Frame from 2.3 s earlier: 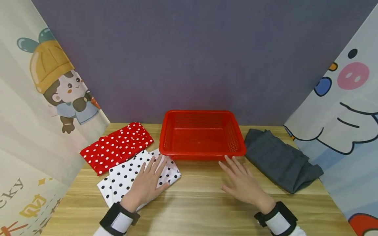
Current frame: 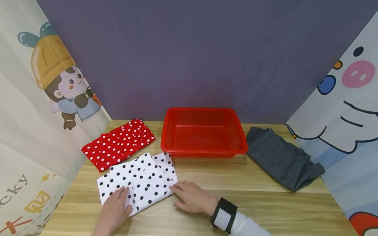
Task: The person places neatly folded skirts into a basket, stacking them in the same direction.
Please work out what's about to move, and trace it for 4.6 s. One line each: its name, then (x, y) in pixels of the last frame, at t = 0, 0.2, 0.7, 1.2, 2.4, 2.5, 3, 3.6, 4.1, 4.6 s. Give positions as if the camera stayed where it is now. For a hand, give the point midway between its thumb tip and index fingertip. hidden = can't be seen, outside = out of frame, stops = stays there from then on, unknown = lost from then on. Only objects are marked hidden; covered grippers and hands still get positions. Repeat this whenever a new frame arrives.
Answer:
white skirt with black polka dots: (138, 182) (139, 185) (141, 189) (153, 191) (178, 188) (181, 188) (191, 188) (200, 187) (203, 187) (204, 187)
left hand: (129, 199) (127, 201) (128, 207) (140, 208) (166, 201) (168, 201) (179, 199) (189, 198) (191, 198) (183, 186)
right hand: (172, 198) (170, 203) (171, 211) (181, 210) (199, 195) (201, 195) (212, 194) (221, 193) (224, 192) (229, 183)

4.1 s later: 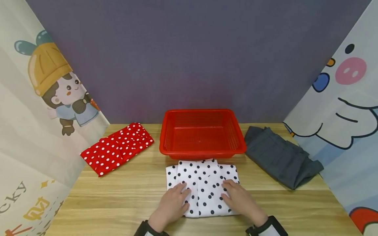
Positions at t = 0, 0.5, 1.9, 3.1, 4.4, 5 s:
white skirt with black polka dots: (203, 187) (203, 188) (203, 188) (202, 189) (202, 172) (202, 156)
left hand: (191, 199) (183, 187) (174, 185) (176, 184) (173, 168) (175, 151)
right hand: (223, 192) (229, 183) (235, 180) (233, 179) (236, 166) (233, 148)

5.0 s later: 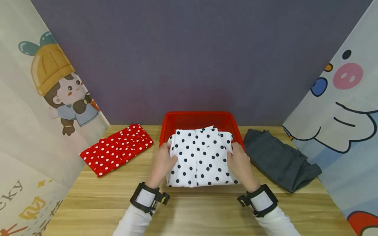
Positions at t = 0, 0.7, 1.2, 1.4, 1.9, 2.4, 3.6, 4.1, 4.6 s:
white skirt with black polka dots: (201, 157) (200, 141) (199, 133) (200, 131) (201, 128) (201, 131) (200, 138) stops
left hand: (174, 152) (174, 135) (175, 126) (175, 123) (176, 120) (178, 124) (183, 129) (184, 136) (182, 133)
right hand: (232, 150) (229, 133) (227, 125) (227, 122) (227, 120) (227, 125) (217, 134) stops

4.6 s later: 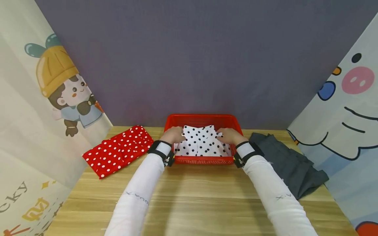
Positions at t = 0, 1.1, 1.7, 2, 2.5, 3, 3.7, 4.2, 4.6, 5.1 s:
dark gray pleated skirt: (287, 165) (287, 165) (287, 165) (287, 165) (287, 165) (286, 167) (287, 182) (284, 191) (278, 198) (265, 201)
left hand: (185, 136) (178, 154) (174, 167) (177, 174) (184, 181) (189, 189) (195, 192) (206, 196) (214, 198) (224, 204)
right hand: (219, 136) (238, 158) (252, 167) (261, 160) (271, 155) (271, 163) (273, 174) (269, 186) (263, 195) (250, 202)

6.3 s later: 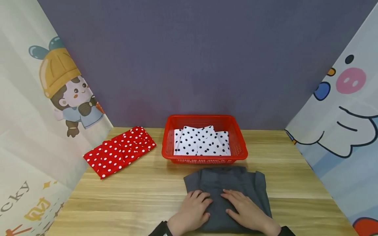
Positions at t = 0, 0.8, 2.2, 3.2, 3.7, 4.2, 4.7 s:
dark gray pleated skirt: (229, 199) (210, 198) (203, 197) (202, 197) (201, 196) (201, 198) (203, 201)
left hand: (214, 210) (193, 207) (182, 189) (175, 187) (178, 188) (179, 189) (179, 191)
right hand: (225, 205) (237, 196) (231, 188) (230, 186) (226, 186) (225, 187) (228, 189)

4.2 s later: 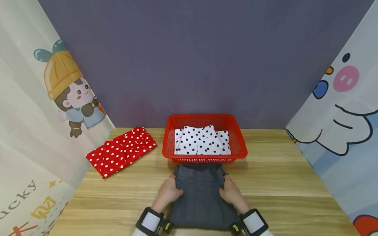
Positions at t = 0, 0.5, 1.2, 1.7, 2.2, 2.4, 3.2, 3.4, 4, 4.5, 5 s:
dark gray pleated skirt: (201, 196) (203, 198) (204, 191) (205, 176) (205, 162) (205, 158) (204, 139) (203, 134) (203, 129) (204, 131) (204, 135)
left hand: (179, 187) (179, 189) (180, 186) (180, 172) (181, 156) (181, 152) (183, 130) (183, 126) (184, 122) (187, 125) (185, 129)
right hand: (225, 185) (228, 187) (231, 182) (232, 169) (230, 153) (229, 149) (227, 127) (226, 123) (225, 117) (225, 122) (224, 127)

